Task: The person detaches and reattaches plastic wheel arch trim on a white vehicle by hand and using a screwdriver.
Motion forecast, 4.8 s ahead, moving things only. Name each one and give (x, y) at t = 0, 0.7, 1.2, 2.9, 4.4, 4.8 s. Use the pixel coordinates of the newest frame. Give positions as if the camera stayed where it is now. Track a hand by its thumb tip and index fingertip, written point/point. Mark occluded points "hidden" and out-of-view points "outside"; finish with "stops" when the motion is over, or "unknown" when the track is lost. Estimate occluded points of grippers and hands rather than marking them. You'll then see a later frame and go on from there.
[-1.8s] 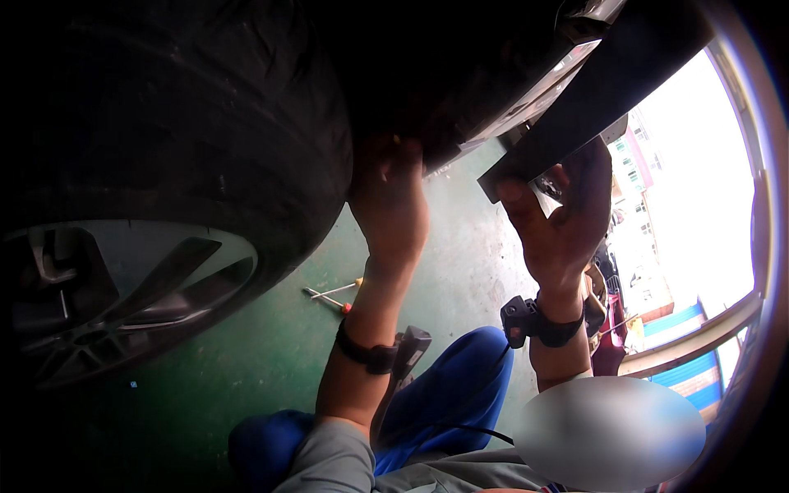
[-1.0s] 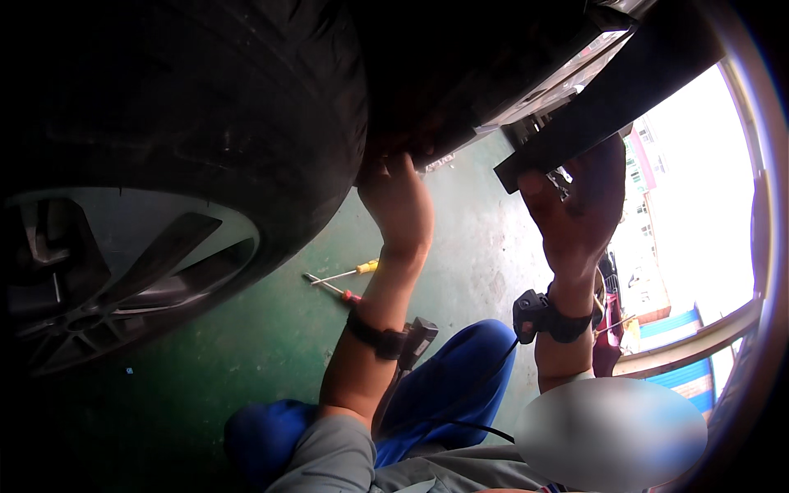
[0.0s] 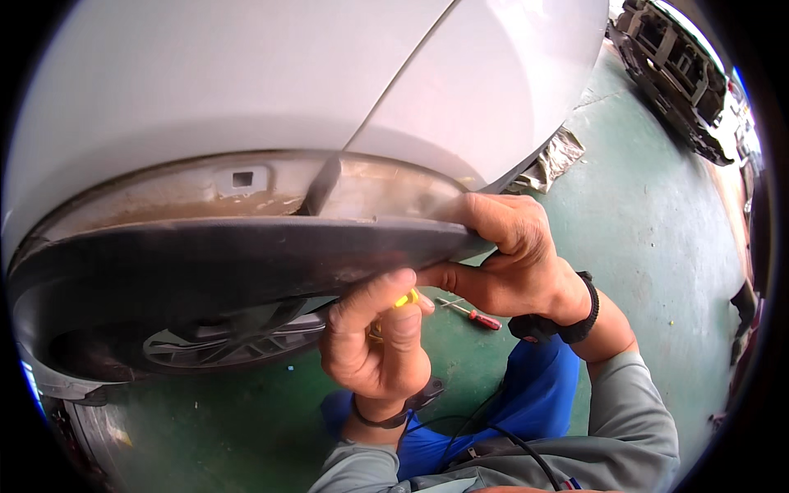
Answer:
black plastic wheel arch trim: (271, 253) (199, 313) (214, 346) (166, 424) (121, 407) (128, 402)
small yellow plastic clip: (407, 298) (467, 293) hidden (244, 382) (192, 407) (197, 402)
left hand: (416, 313)/(391, 269) (428, 307)/(417, 293) (374, 285)/(342, 318) (432, 373)/(367, 344) (492, 351)/(399, 308) (486, 362)/(393, 310)
right hand: (431, 277)/(446, 232) (468, 305)/(445, 276) (461, 326)/(468, 307) (336, 388)/(274, 354) (281, 396)/(214, 393) (275, 381)/(205, 375)

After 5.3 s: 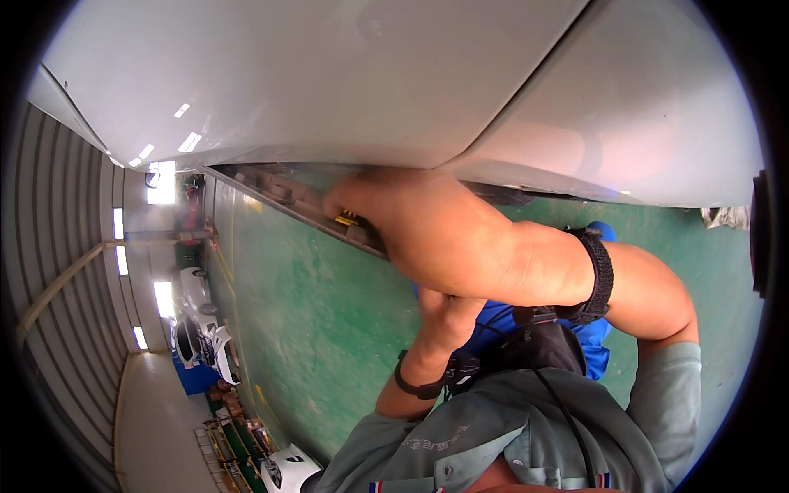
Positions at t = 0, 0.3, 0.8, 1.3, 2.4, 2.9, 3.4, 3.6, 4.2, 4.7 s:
black plastic wheel arch trim: (308, 207) (304, 207) (305, 206) (313, 217) (316, 195) (306, 200) (345, 215) (359, 216) (268, 201) (264, 194)
small yellow plastic clip: (345, 221) (340, 219) (345, 218) (363, 229) (367, 171) (367, 171) (367, 171) (367, 171) hidden hidden
small yellow plastic clip: hidden hidden hidden hidden (390, 267) (425, 260) (446, 310) (462, 250) (300, 208) (289, 197)
left hand: (487, 275)/(474, 230) (484, 276)/(471, 226) (489, 272)/(475, 228) (475, 270)/(474, 245) (412, 272)/(401, 251) (376, 252)/(337, 220) (325, 178)/(311, 166) (329, 201)/(309, 165) (349, 202)/(320, 169) (365, 184)/(300, 180)
right hand: (376, 223)/(336, 203) (378, 219)/(336, 201) (388, 222)/(354, 204) (409, 237)/(360, 221) (448, 256)/(434, 202) (438, 276)/(445, 250) (460, 317)/(468, 294) (473, 278)/(480, 255) (334, 230)/(317, 204) (285, 216)/(268, 207)

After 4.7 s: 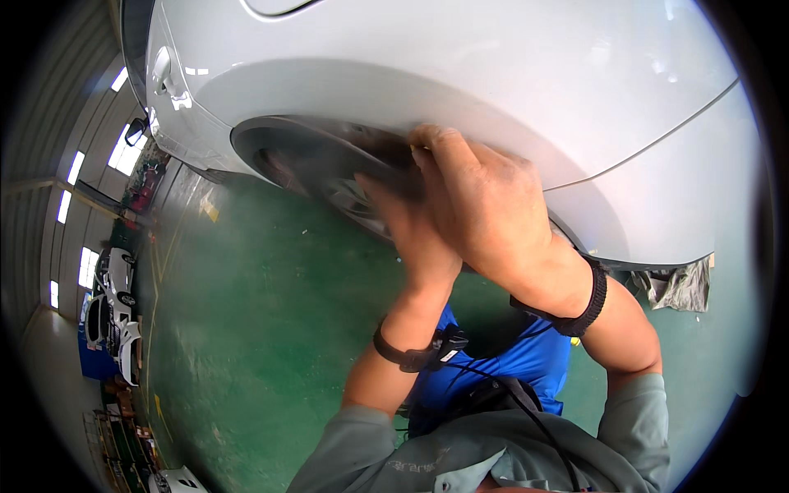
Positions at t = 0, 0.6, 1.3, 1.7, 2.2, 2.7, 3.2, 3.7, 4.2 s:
black plastic wheel arch trim: (351, 154) (354, 129) (408, 189) (490, 205) (493, 204) (482, 190) (471, 175) (487, 195) (482, 184)
small yellow plastic clip: (427, 152) (409, 141) (413, 187) hidden hidden hidden hidden hidden hidden
left hand: (458, 177)/(389, 158) (469, 177)/(395, 151) (403, 189)/(413, 191) (394, 183)/(405, 177) (407, 190)/(414, 180) (418, 183)/(411, 180) (422, 177)/(412, 174) (424, 181)/(414, 181) (423, 171)/(414, 173)
right hand: (431, 160)/(426, 145) (421, 132)/(420, 131) (423, 186)/(422, 181) (413, 176)/(417, 189) (412, 167)/(422, 172) (401, 151)/(423, 163) (394, 139)/(407, 146) unknown

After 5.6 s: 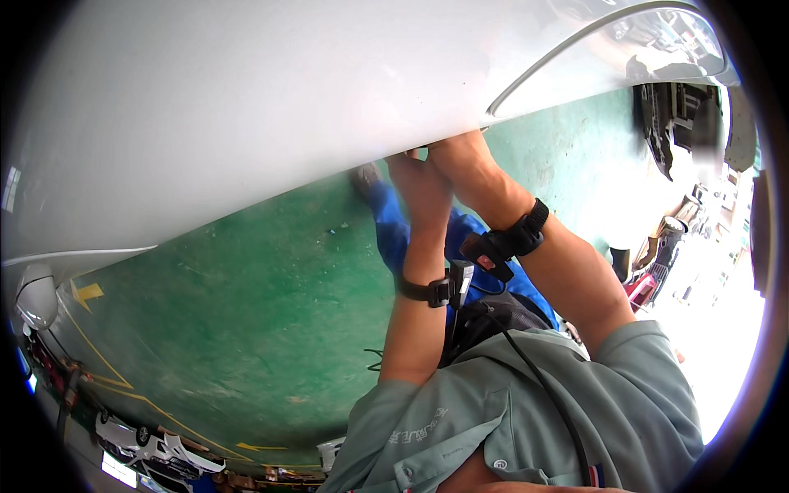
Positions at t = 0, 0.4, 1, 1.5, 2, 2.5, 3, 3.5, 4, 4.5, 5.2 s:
black plastic wheel arch trim: (483, 129) (482, 129) (480, 128) (479, 128) (480, 125) (425, 127) (420, 117) (310, 102) (394, 101) (445, 93) (461, 104)
left hand: (437, 128)/(400, 119) (436, 129)/(401, 117) (438, 128)/(403, 119) (435, 130)/(397, 121) (426, 129)/(396, 122) (422, 126)/(385, 113) (418, 126)/(397, 113) (390, 94)/(377, 98) (390, 109)/(386, 102) (443, 123)/(420, 75) (442, 114)/(424, 88)
right hand: (413, 116)/(405, 113) (414, 118)/(408, 117) (410, 121)/(406, 119) (397, 130)/(400, 129) (389, 126)/(394, 121) (417, 127)/(413, 128) (459, 141)/(468, 122) (447, 97)/(454, 101) (440, 101)/(448, 103) (442, 107)/(438, 119) (449, 180)/(457, 171)

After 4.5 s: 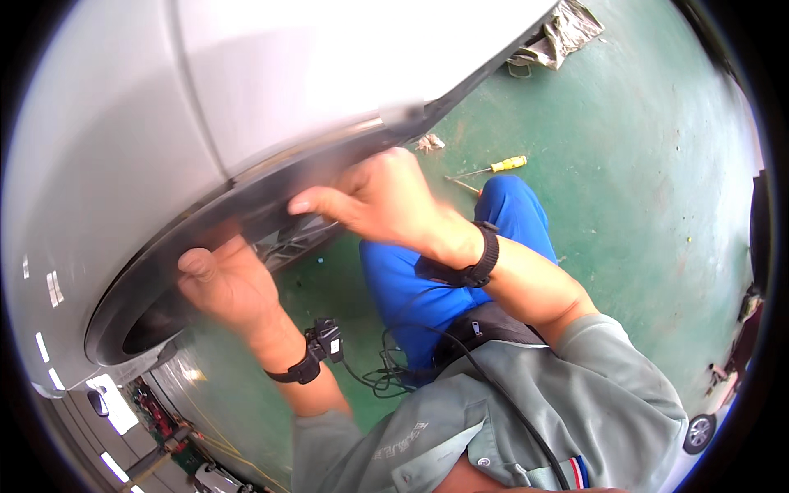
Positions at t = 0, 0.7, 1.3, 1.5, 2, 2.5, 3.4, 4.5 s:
black plastic wheel arch trim: (253, 197) (268, 199) (227, 222) (199, 254) (159, 308) (161, 282) (268, 176) (366, 148)
left hand: (191, 272)/(200, 197) (242, 239)/(255, 195) (206, 278)/(219, 226) (174, 323)/(175, 274) (147, 372)/(148, 323) (176, 355)/(174, 323) (241, 250)/(249, 228) (421, 210)/(406, 184)
right hand: (301, 208)/(352, 214) (372, 320)/(409, 293) (342, 272)/(364, 248) (327, 325)/(352, 305) (220, 384)/(226, 375) (201, 402)/(200, 383) (424, 198)/(443, 214) (424, 198)/(454, 214)

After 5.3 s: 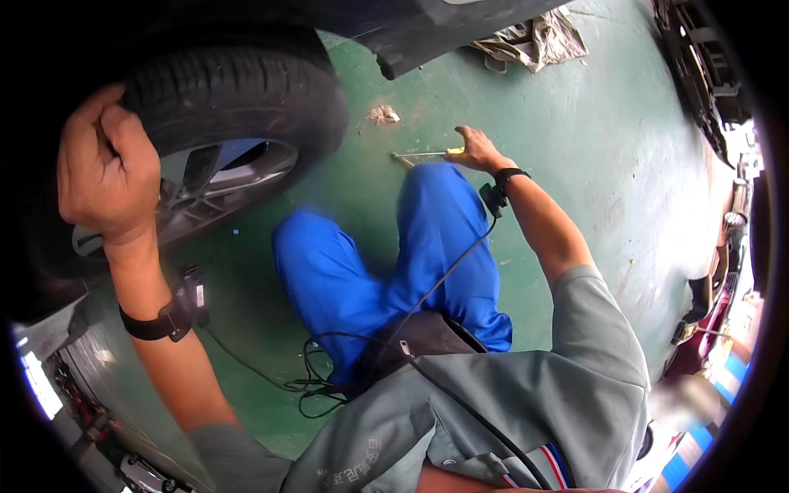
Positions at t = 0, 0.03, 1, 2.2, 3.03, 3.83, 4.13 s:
yellow and red screwdrivers: (444, 153) (445, 153) (613, 273) hidden hidden hidden hidden
right hand: (450, 157)/(459, 128) (445, 160)/(453, 131) (626, 264)/(620, 264) unknown

